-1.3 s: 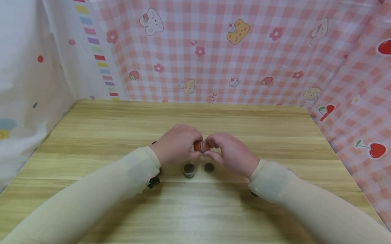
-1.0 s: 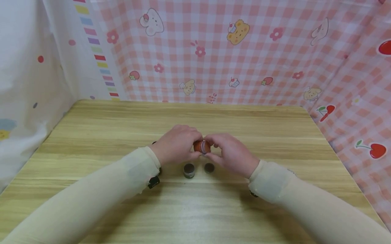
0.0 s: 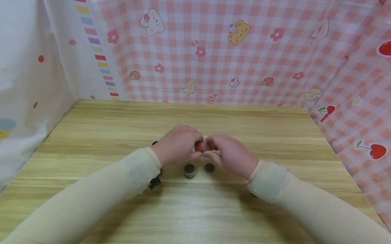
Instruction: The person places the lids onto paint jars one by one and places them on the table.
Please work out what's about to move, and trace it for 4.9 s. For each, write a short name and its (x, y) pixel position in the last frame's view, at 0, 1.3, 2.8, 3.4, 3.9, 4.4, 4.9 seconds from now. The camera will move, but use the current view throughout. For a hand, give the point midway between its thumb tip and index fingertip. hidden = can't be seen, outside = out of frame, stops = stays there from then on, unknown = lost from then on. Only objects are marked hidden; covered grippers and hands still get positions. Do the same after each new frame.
red paint jar: (199, 146) (199, 146) (199, 146) (198, 145) (196, 144) (191, 143) (188, 144)
red jar lid: (206, 146) (207, 146) (205, 146) (205, 144) (201, 144) (193, 140) (188, 140)
left hand: (200, 151) (200, 150) (200, 150) (199, 150) (199, 146) (192, 144) (188, 143)
right hand: (202, 151) (203, 151) (202, 151) (202, 149) (200, 145) (210, 140) (227, 133)

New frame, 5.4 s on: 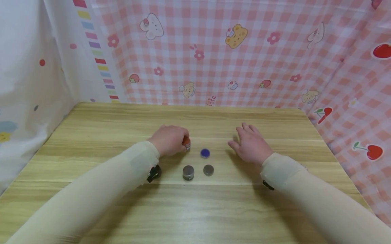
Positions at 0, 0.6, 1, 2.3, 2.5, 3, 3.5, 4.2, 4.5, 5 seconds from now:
left hand: (186, 147) (187, 149) (186, 151) (181, 139) (178, 138) (169, 144) (160, 163) (158, 171) (158, 171) (163, 168)

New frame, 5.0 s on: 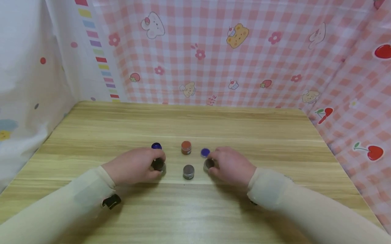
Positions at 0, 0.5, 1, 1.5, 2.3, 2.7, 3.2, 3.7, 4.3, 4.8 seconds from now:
dark brown paint jar: (158, 165) (170, 163) (181, 162) (185, 162) (187, 162) (189, 161) stops
brown jar lid: (210, 164) (203, 159) (198, 159) (194, 161) (195, 162) (196, 159) stops
left hand: (163, 167) (174, 164) (183, 165) (190, 166) (192, 167) (192, 164) stops
right hand: (207, 165) (200, 161) (194, 162) (192, 162) (193, 163) (194, 162) stops

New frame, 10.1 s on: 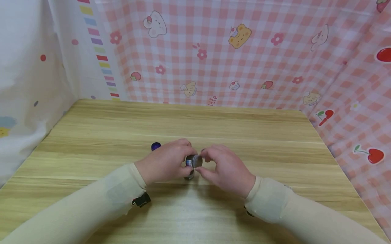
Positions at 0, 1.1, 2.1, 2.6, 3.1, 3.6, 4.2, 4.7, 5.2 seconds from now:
dark brown paint jar: (189, 161) (190, 160) (188, 158) (176, 157) (164, 158) (161, 164) (160, 167) stops
brown jar lid: (197, 161) (198, 161) (196, 158) (181, 155) (167, 156) (160, 160) (159, 163) stops
left hand: (193, 164) (193, 163) (193, 161) (182, 158) (170, 160) (163, 163) (161, 166) (162, 167) (159, 142)
right hand: (197, 163) (196, 162) (195, 159) (201, 152) (208, 146) (218, 139) unknown

